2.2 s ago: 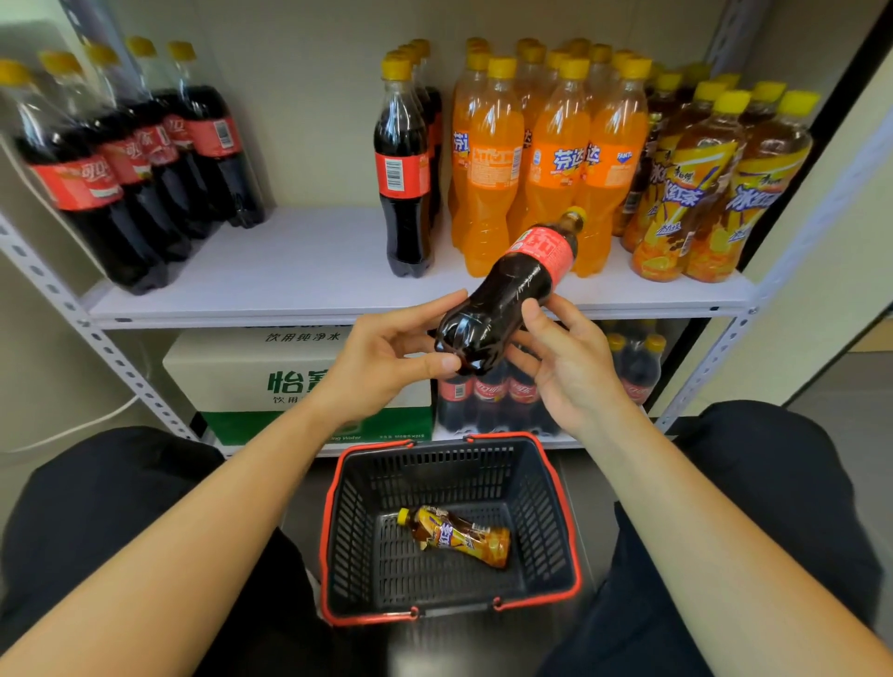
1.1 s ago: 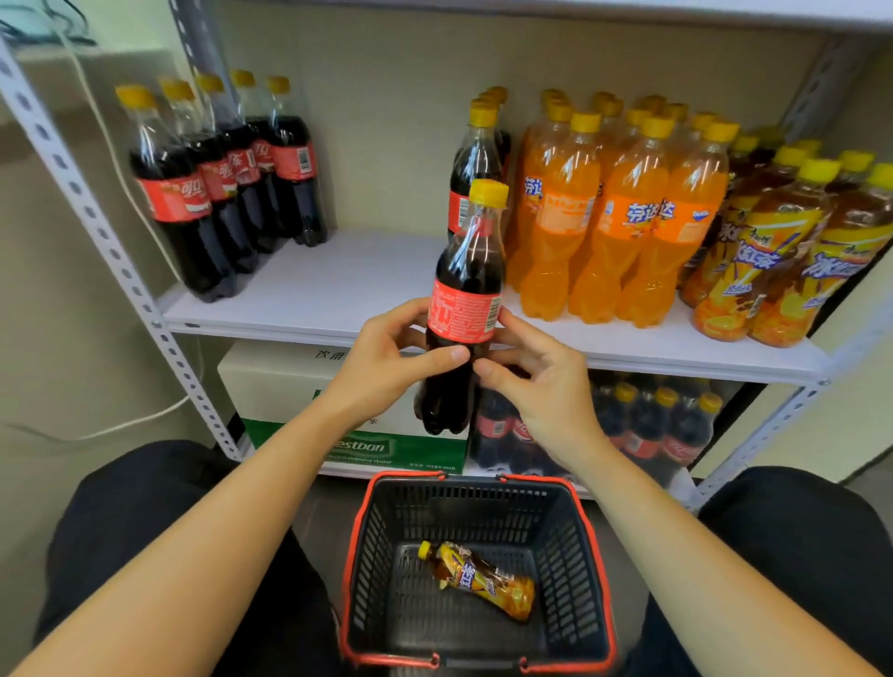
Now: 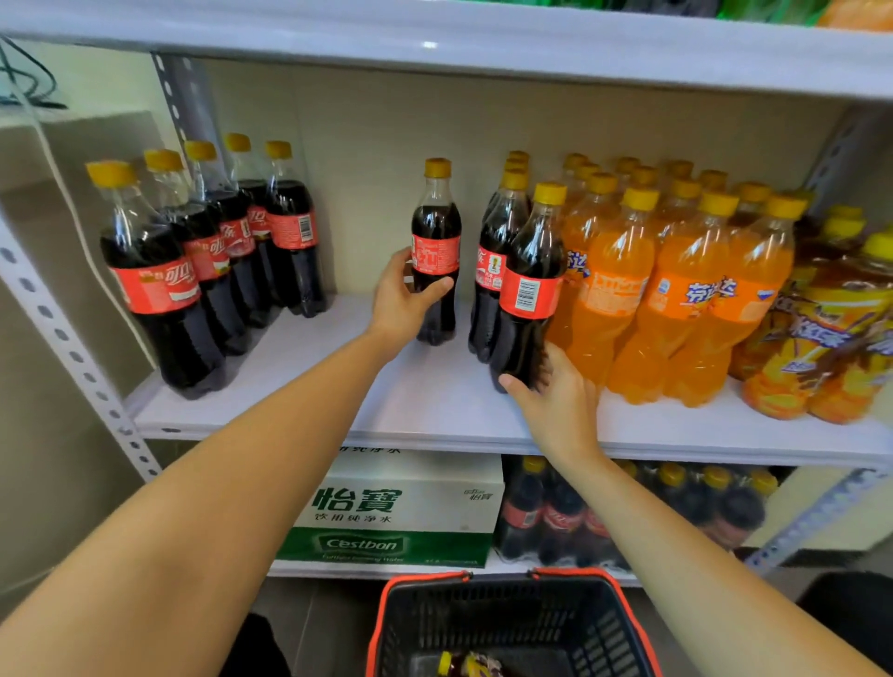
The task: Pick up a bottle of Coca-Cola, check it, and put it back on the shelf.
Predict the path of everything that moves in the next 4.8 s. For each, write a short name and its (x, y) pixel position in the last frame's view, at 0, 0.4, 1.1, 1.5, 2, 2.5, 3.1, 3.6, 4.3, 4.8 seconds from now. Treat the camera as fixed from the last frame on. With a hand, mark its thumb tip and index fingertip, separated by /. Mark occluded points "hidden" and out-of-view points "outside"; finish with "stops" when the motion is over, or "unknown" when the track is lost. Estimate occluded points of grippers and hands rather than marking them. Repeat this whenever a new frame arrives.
Coca-Cola bottle: (435, 257) (437, 252) (453, 234) stops
Coca-Cola bottle: (293, 233) (293, 233) (293, 233) (295, 232) (305, 232) (339, 286) (451, 377) (507, 427) (500, 429) (502, 433)
left hand: (448, 282)/(423, 254) (433, 322)/(414, 279) (436, 302)/(417, 276) (318, 281)/(274, 251) (325, 274)/(284, 236) (362, 342)/(330, 298) (407, 350)/(416, 336) (465, 384)/(459, 376) (443, 404)/(432, 387) (436, 412)/(429, 367)
right hand: (501, 377)/(524, 344) (510, 385)/(541, 325) (506, 381)/(539, 328) (410, 413)/(404, 365) (395, 411)/(388, 375) (409, 401)/(418, 356) (509, 469)/(497, 435) (576, 488)/(542, 464) (597, 455)/(565, 440) (599, 453)/(558, 452)

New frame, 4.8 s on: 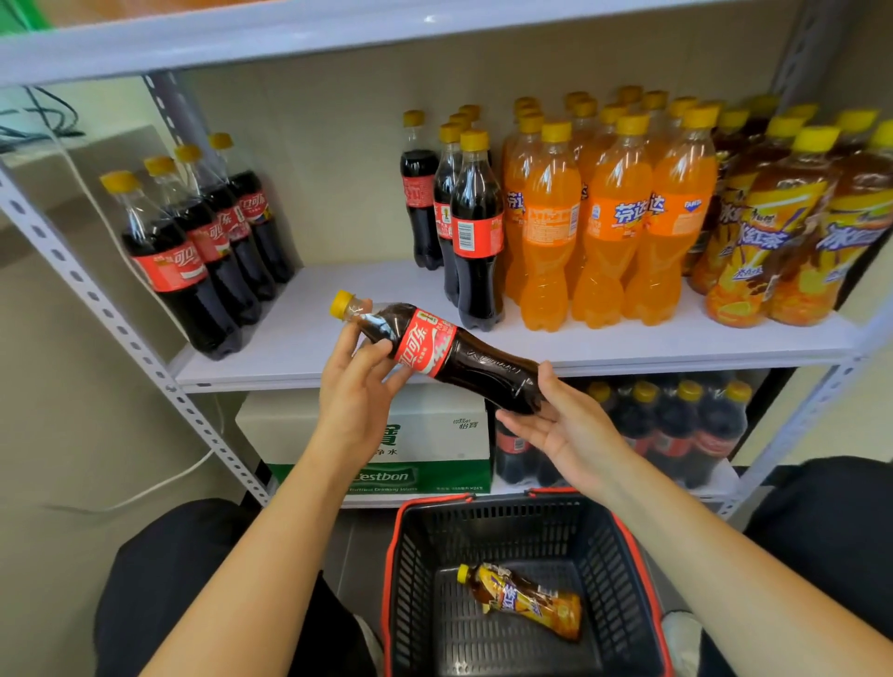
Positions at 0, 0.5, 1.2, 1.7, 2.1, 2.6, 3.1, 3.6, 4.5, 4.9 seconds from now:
Coca-Cola bottle: (446, 355) (443, 350) (443, 374) (481, 422) (485, 427) (474, 433) (496, 422) (559, 363) (582, 361) (544, 332)
left hand: (392, 343)/(386, 308) (384, 336)/(379, 307) (430, 359)/(406, 308) (458, 369)/(449, 327) (452, 385)/(449, 379) (441, 377)/(451, 355) (467, 383)/(463, 320) (509, 452)/(514, 379) (540, 456)/(536, 374) (511, 432)/(497, 372)
right hand: (536, 365)/(511, 373) (529, 382)/(514, 371) (492, 428)/(496, 385) (485, 462)/(494, 398) (490, 464)/(497, 398) (477, 476)/(481, 408) (488, 459)/(500, 398) (547, 390)/(550, 361) (599, 344)/(570, 348) (537, 351)/(545, 321)

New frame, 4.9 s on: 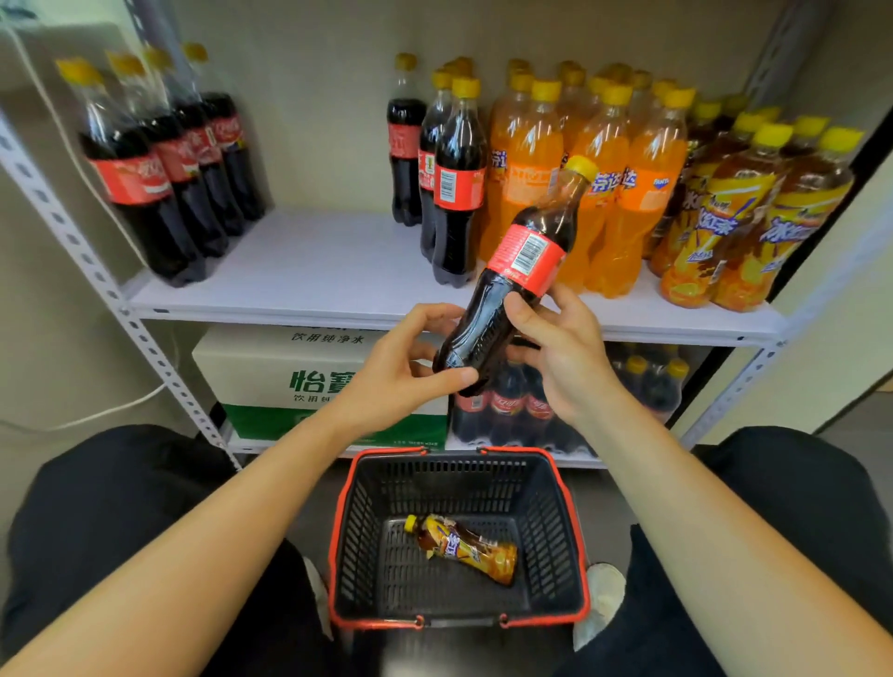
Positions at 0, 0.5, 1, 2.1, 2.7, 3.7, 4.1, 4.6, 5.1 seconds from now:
Coca-Cola bottle: (513, 276) (407, 210) (371, 162) (398, 156) stops
Coca-Cola bottle: (134, 180) (134, 180) (134, 180) (134, 180) (141, 181) (356, 276) (385, 291) (392, 286) (409, 282)
left hand: (473, 369)/(465, 317) (413, 298)/(404, 266) (386, 231)/(365, 200) (212, 234)/(199, 211) (203, 245)/(154, 235) (306, 239)/(323, 234) (324, 238)/(325, 230) (335, 254)/(336, 240) (350, 257)/(351, 234)
right hand: (504, 298)/(515, 273) (443, 263)/(449, 213) (440, 291)/(442, 245) (388, 343)/(386, 305) (370, 356)/(365, 307) (409, 358)/(410, 321) (448, 352)/(451, 321) (475, 316)/(466, 299) (483, 314)/(475, 302)

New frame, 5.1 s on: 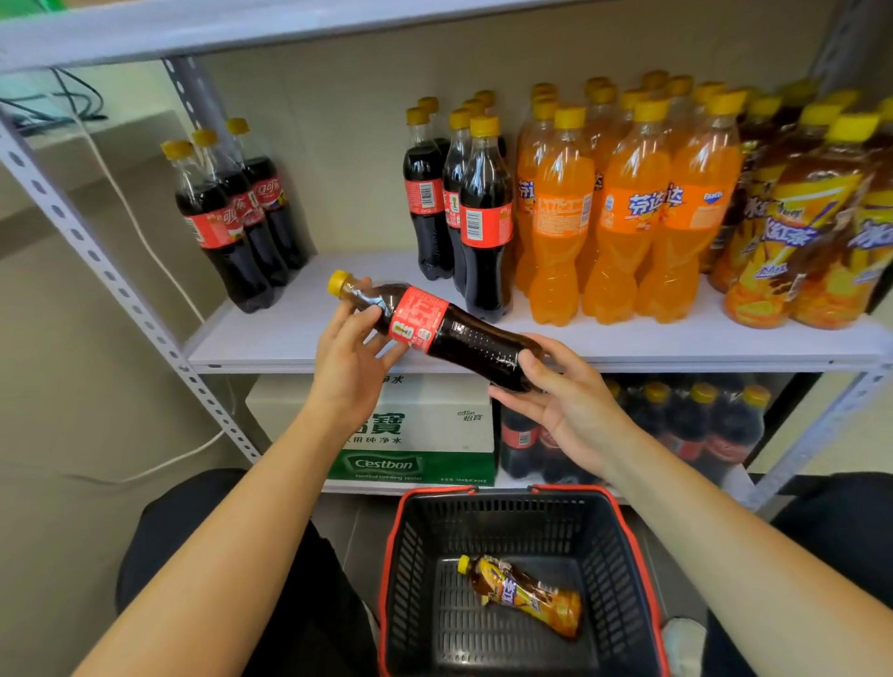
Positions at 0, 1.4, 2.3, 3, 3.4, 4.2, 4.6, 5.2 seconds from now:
Coca-Cola bottle: (437, 332) (455, 396) (447, 414) (467, 377) (509, 340) (516, 326) (479, 327) (398, 240)
left hand: (378, 308)/(380, 283) (453, 375)/(441, 329) (408, 345)/(425, 331) (441, 382)/(441, 332) (467, 446)/(469, 363) (481, 427)/(474, 358) (475, 410)/(463, 360) (421, 310)/(398, 281)
right hand: (518, 359)/(510, 342) (456, 435)/(466, 364) (451, 454)/(455, 383) (462, 412)/(474, 357) (508, 334)/(517, 323) (516, 325)/(517, 309) (477, 344)/(489, 306) (473, 365)/(481, 316)

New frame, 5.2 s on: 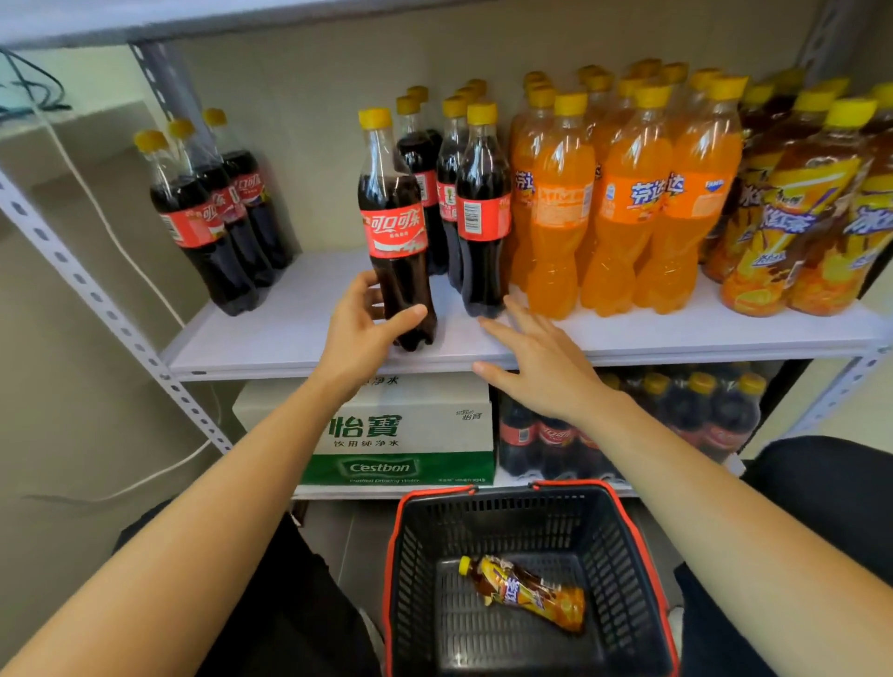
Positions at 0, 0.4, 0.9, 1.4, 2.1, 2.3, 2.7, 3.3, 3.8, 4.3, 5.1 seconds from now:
Coca-Cola bottle: (395, 235) (409, 211) (417, 206) stops
Coca-Cola bottle: (194, 226) (194, 226) (194, 226) (194, 226) (209, 233) (232, 246) (317, 274) (401, 358) (412, 362) (408, 361) (400, 360)
left hand: (419, 307)/(394, 277) (429, 274)/(402, 248) (434, 274)/(414, 241) (256, 277)/(220, 272) (251, 284)/(209, 258) (281, 303)/(252, 275) (374, 336)/(353, 305) (374, 330)/(378, 322) (378, 336)/(363, 325) (377, 351)/(375, 319) (371, 335)/(345, 303)
right hand: (475, 362)/(480, 312) (470, 354)/(480, 304) (467, 359)/(476, 311) (402, 374)/(395, 337) (372, 363)/(367, 341) (371, 356)/(368, 332) (364, 377)/(385, 329) (453, 423)/(439, 406) (492, 388)/(471, 395) (490, 387)/(471, 385) (492, 376)/(470, 375)

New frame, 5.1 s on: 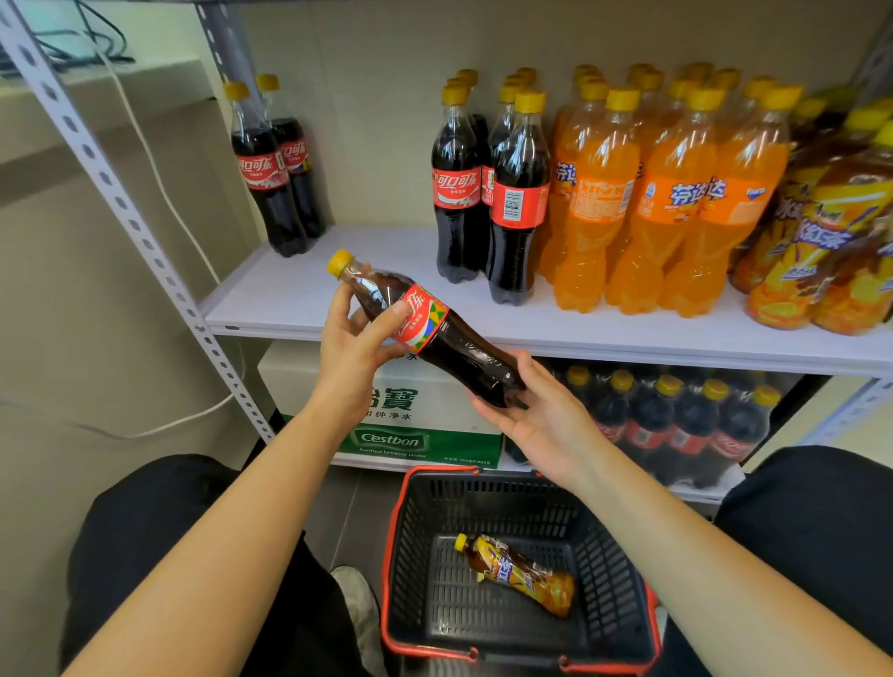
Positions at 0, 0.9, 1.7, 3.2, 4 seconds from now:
Coca-Cola bottle: (431, 331) (475, 369) (493, 379) (591, 319) (592, 307)
left hand: (405, 305)/(382, 273) (493, 362)/(470, 304) (499, 320)/(501, 322) (492, 344)/(514, 322) (514, 403)/(511, 323)
right hand: (515, 357)/(493, 355) (455, 412)/(480, 344) (482, 419)/(489, 348) (616, 296)/(584, 302) (574, 330)/(580, 299)

